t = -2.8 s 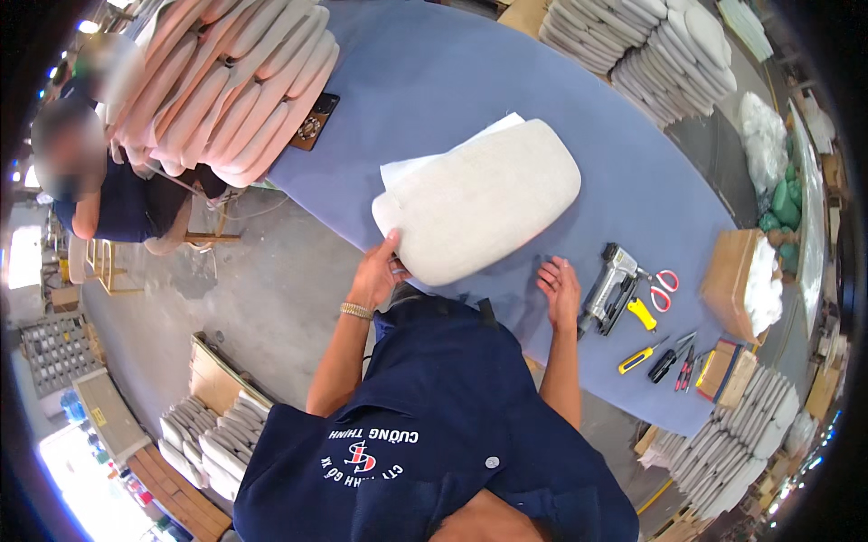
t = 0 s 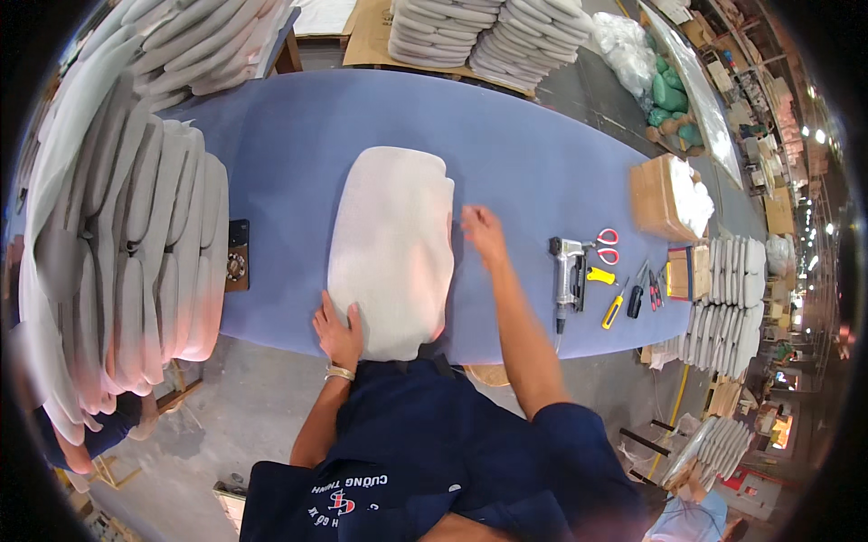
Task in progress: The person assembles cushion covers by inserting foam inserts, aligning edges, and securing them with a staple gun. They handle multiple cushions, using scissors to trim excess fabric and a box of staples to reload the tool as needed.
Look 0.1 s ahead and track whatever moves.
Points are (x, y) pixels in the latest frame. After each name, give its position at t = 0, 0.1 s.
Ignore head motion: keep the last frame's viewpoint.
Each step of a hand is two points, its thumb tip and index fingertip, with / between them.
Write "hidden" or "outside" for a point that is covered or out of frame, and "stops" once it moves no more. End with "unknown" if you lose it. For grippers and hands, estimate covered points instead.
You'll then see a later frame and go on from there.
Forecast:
right hand: (468, 220)/(464, 221) (463, 197)/(463, 196)

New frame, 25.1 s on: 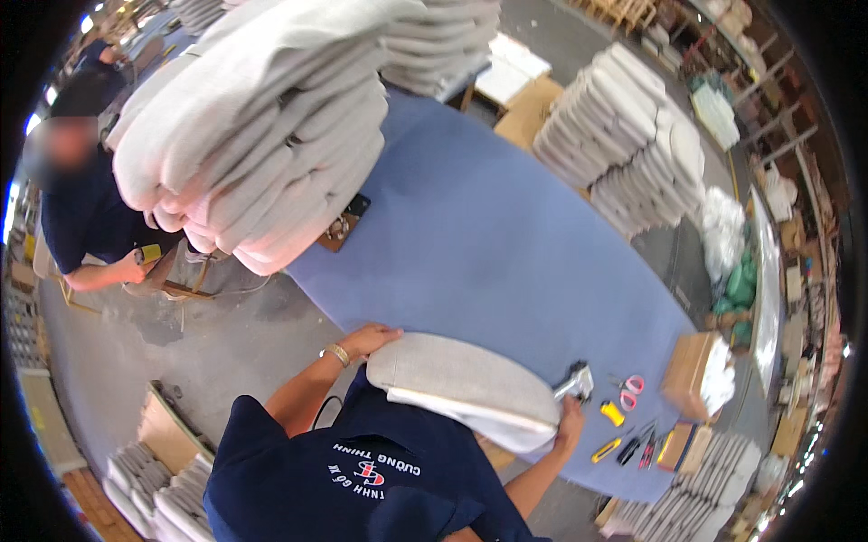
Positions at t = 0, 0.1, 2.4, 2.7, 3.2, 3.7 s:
light grey fabric-covered cushion: (464, 388) (465, 384) (349, 463) (166, 374) (140, 19) (213, 33)
left hand: (403, 331)/(394, 335) (406, 328)/(398, 333) (264, 472)/(284, 435) (106, 357)/(123, 329) (84, 88)/(106, 71) (147, 77)/(169, 68)
right hand: (569, 393)/(569, 393) (565, 395)/(563, 395) (466, 504)/(469, 478) outside/(463, 481) (316, 422)/(332, 412) (337, 465)/(346, 468)

